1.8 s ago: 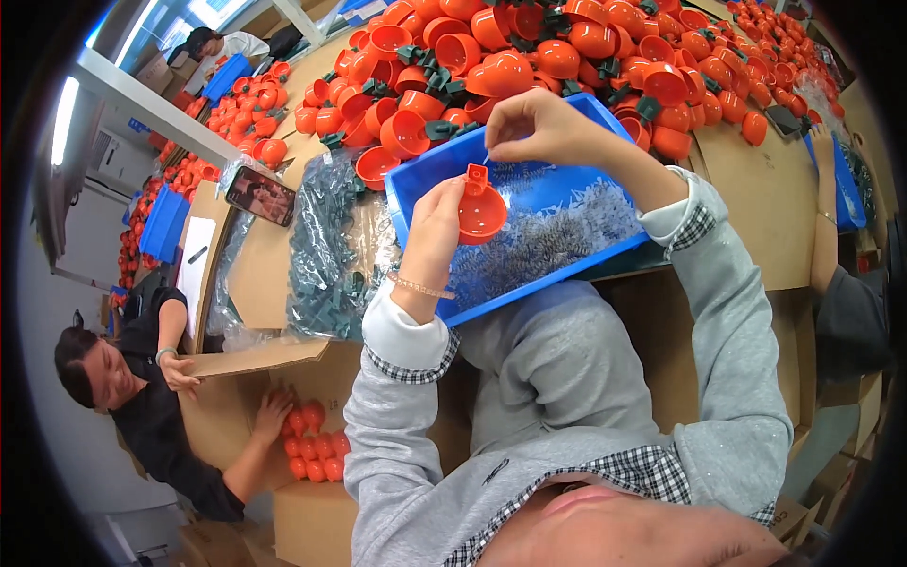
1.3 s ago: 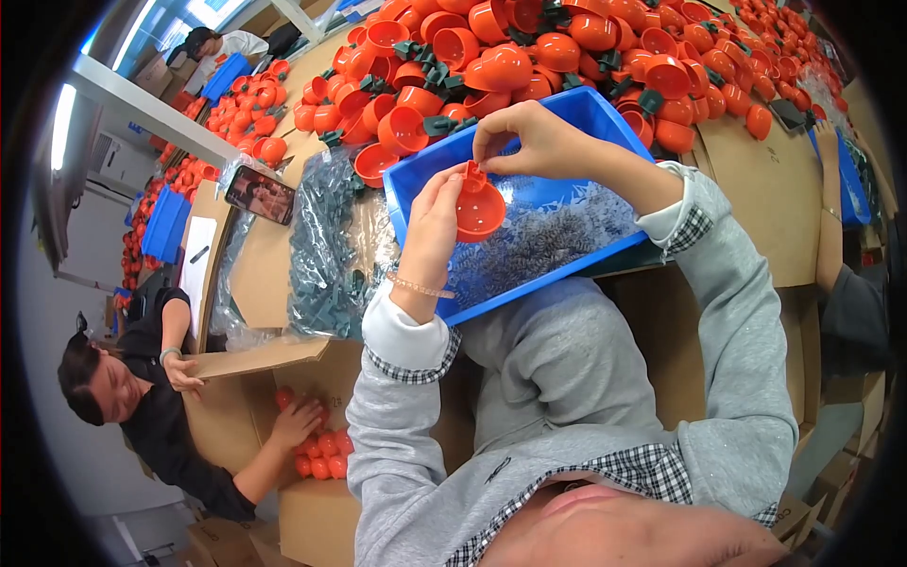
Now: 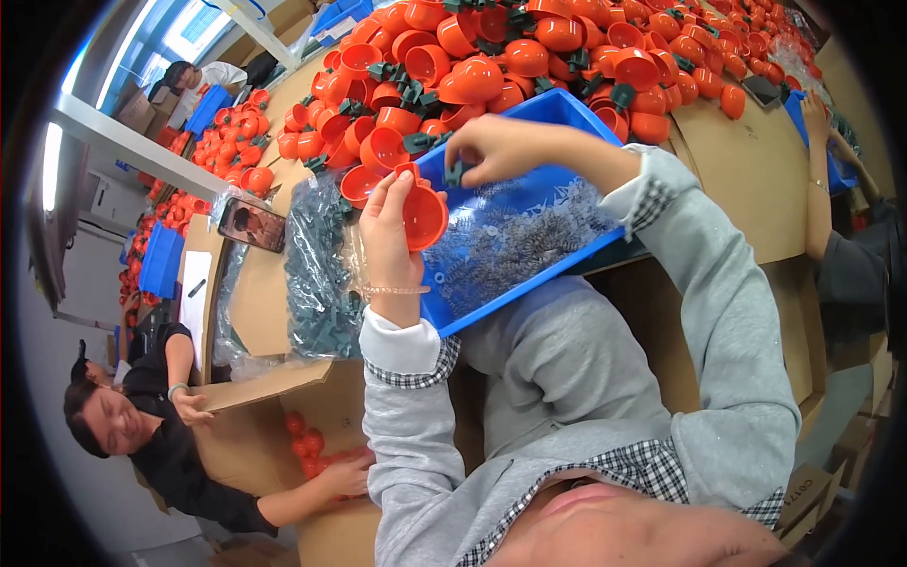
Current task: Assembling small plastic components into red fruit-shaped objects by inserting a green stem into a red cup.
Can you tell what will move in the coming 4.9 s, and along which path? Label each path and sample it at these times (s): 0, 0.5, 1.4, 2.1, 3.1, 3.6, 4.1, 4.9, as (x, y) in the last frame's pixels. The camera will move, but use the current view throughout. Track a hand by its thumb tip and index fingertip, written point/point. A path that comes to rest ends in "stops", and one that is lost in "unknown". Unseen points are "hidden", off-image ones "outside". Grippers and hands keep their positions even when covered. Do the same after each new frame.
red plastic cup: (422, 214) (441, 203) (448, 204) (450, 204) (445, 203) stops
green plastic stem: (455, 174) (468, 160) (497, 131) (470, 145) (474, 146) (476, 149) (479, 117) (478, 192)
left hand: (403, 176)/(408, 169) (408, 177)/(422, 165) (419, 173)/(439, 163) (418, 174)/(440, 165) (415, 175)/(440, 169) (415, 174)/(440, 166) (412, 172)/(438, 162) (410, 173)/(447, 164)
right hand: (475, 179)/(465, 173) (522, 187)/(529, 180) (484, 150)/(478, 149) (455, 162)/(447, 152) (459, 165)/(452, 157) (460, 168)/(454, 160) (472, 137)/(465, 127) (482, 138)/(462, 135)

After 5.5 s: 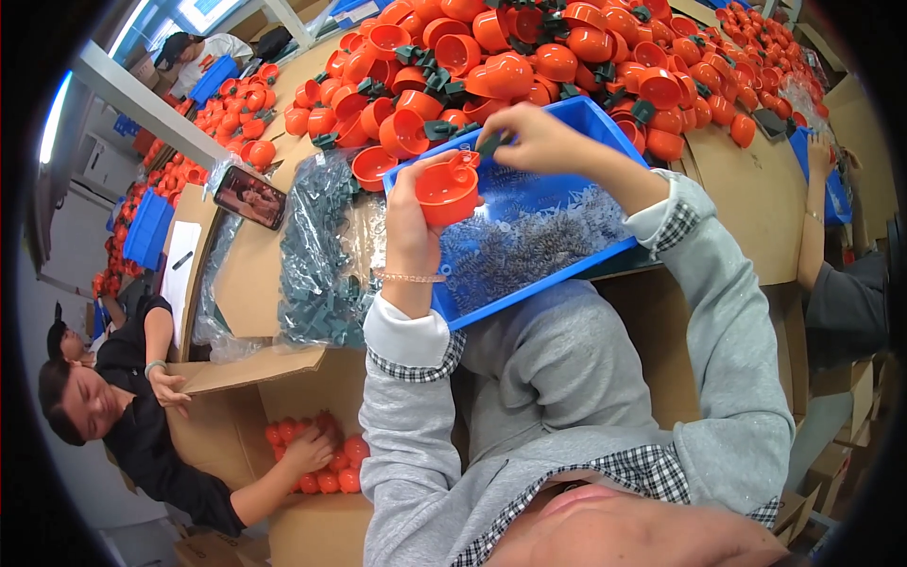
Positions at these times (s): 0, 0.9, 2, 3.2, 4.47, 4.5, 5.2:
green plastic stem: (490, 145) (476, 143) (475, 151) (473, 162) hidden hidden hidden
left hand: (414, 161)/(453, 152) (424, 161)/(462, 156) (430, 162)/(464, 160) (423, 159)/(434, 164) (337, 407)/(299, 412) (342, 409)/(300, 410) (351, 328)/(384, 286)
right hand: (497, 156)/(484, 148) (488, 157)/(459, 134) (490, 163)/(461, 144) (475, 186)/(449, 163) (523, 178)/(510, 175) (519, 174)/(506, 170) (559, 173)/(550, 173)

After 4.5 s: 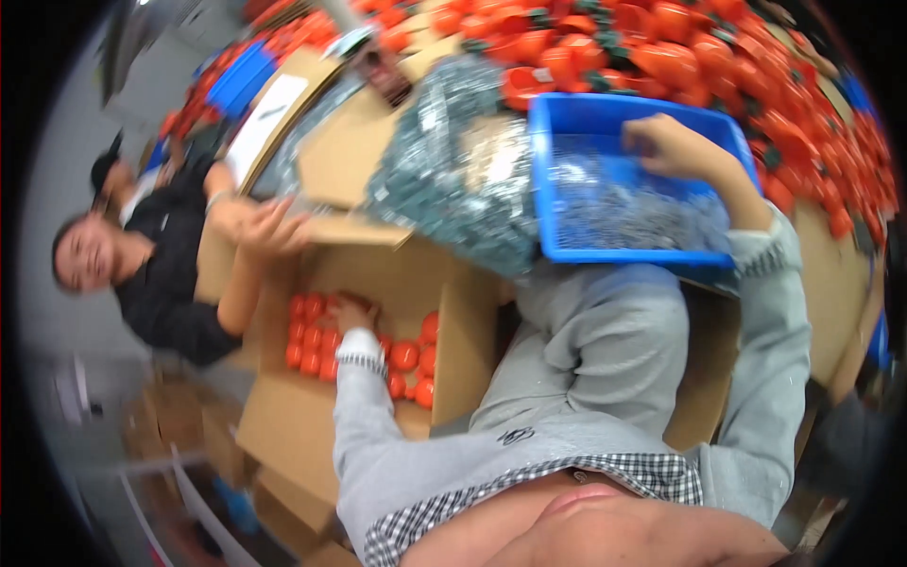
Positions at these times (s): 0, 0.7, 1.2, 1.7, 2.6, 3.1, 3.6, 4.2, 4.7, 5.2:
red plastic cup: hidden (495, 228) (593, 154) (597, 157) (601, 163) (605, 166) (603, 168) (590, 159) (600, 150) (597, 143)
left hand: (376, 309)/(335, 295) (471, 211)/(503, 192) (594, 112)/(612, 131) (585, 115)/(612, 127) (601, 124)/(612, 133) (606, 126)/(619, 136) (606, 124)/(620, 132) (615, 123)/(607, 123) (592, 118)/(604, 113) (584, 117)/(600, 98)
right hand: (649, 154)/(639, 145) (682, 171)/(673, 167) (690, 212)/(681, 189) (680, 187)/(674, 180) (648, 139)/(640, 130) (635, 138)/(624, 135) (631, 139)/(625, 131) (637, 173)/(633, 168) (629, 112)/(623, 101) (616, 72)/(605, 66)

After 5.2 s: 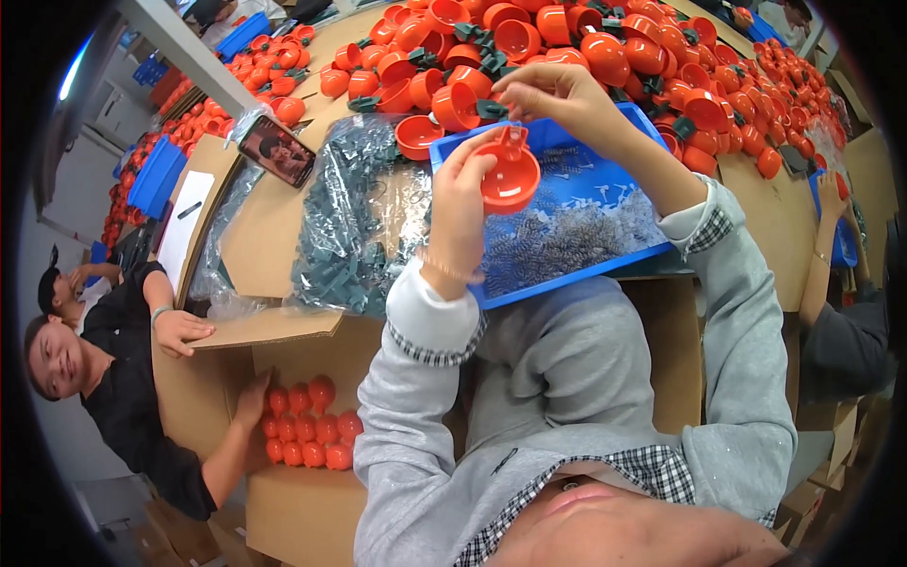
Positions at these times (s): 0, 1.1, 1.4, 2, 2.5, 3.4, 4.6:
red plastic cup: (507, 176) (481, 224) (503, 181) (508, 187) (501, 197) (483, 177) hidden
green plastic stem: hidden (497, 109) (540, 112) (530, 139) (529, 159) (530, 154) hidden
left hand: (488, 153)/(501, 127) (454, 195)/(484, 170) (478, 148)/(511, 147) (474, 147)/(511, 153) (467, 156)/(502, 160) (500, 161)/(472, 159) (362, 368)/(357, 369)
right hand: (513, 96)/(500, 93) (506, 97)/(481, 90) (545, 125)/(521, 102) (547, 158)/(512, 131) (542, 185)/(506, 154) (522, 178)/(506, 148) (579, 175)/(572, 165)

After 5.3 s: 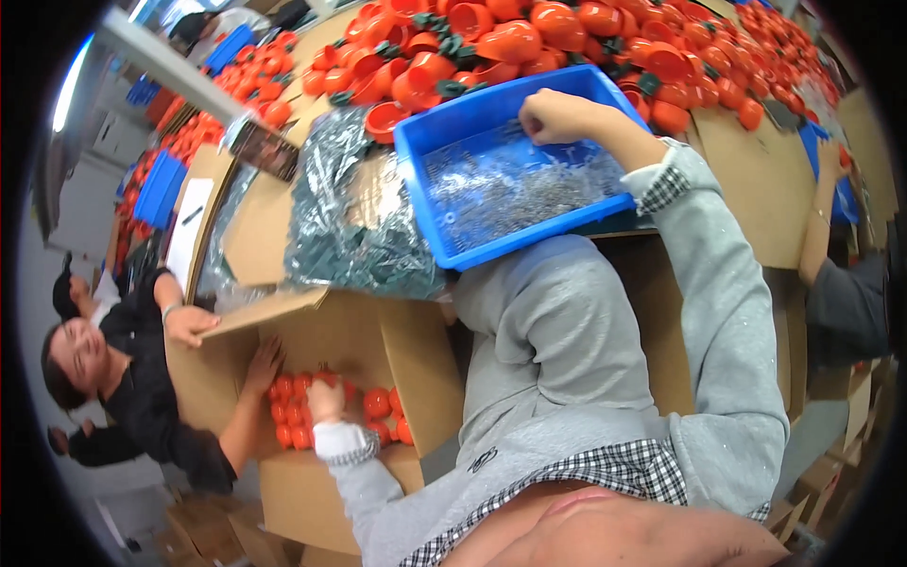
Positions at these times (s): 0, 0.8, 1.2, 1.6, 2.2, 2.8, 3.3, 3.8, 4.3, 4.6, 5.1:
red plastic cup: (327, 383) (472, 151) (480, 154) (483, 158) (473, 166) (472, 169) (483, 191) (482, 188) stops
left hand: (342, 376)/(328, 382) (461, 122)/(470, 120) (470, 125)/(473, 123) (473, 128)/(474, 126) (461, 122)/(469, 120) (458, 126)/(471, 126) (483, 131)/(486, 145) (474, 131)/(482, 151) (479, 131)/(477, 133) (477, 136)/(479, 139) (480, 126)/(481, 134)
right hand: (543, 140)/(539, 136) (495, 90)/(488, 92) (488, 113)/(485, 111) (489, 117)/(487, 114) (475, 131)/(478, 118) (495, 132)/(487, 126) (477, 124)/(477, 128) (476, 123)/(463, 115) (480, 126)/(476, 125) (481, 123)/(473, 119) (473, 120)/(471, 117)

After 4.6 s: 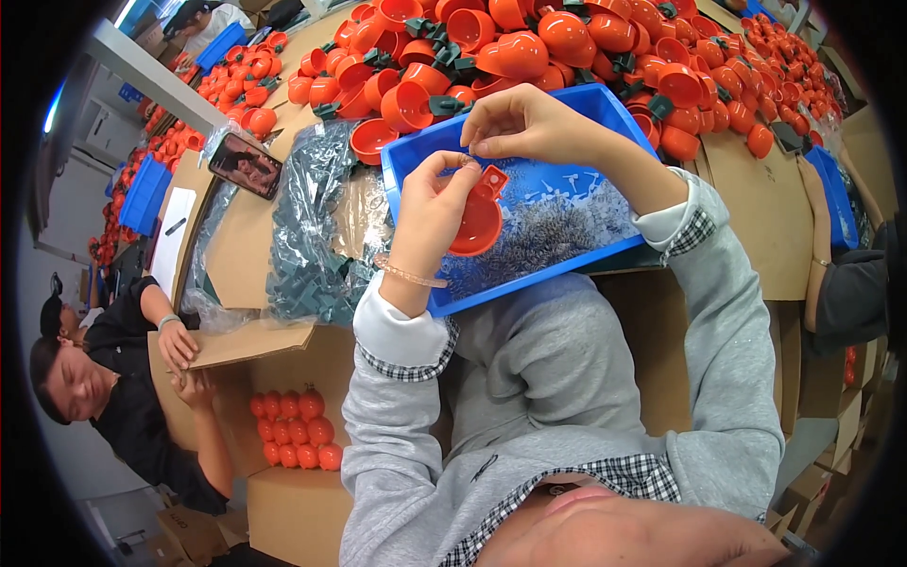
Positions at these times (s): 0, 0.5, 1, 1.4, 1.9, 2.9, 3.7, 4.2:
red plastic cup: (478, 221) (477, 218) (477, 223) (479, 222) (469, 217) (473, 196) (488, 202) (280, 290)
small metal spring: (467, 155) (469, 153) (470, 152) (483, 161) (474, 154) (469, 155) (504, 157) (273, 229)
left hand: (473, 166)/(474, 168) (477, 158)/(477, 164) (477, 163)/(483, 168) (483, 169)/(482, 172) (468, 161)/(485, 167) (454, 156)/(465, 145) (472, 166)/(495, 148) (239, 273)/(267, 217)
right hand: (478, 154)/(469, 148) (470, 150)/(467, 145) (477, 146)/(470, 134) (466, 150)/(494, 168) (486, 149)/(480, 144) (483, 155)/(476, 142) (493, 139)/(488, 137) (340, 272)/(335, 262)

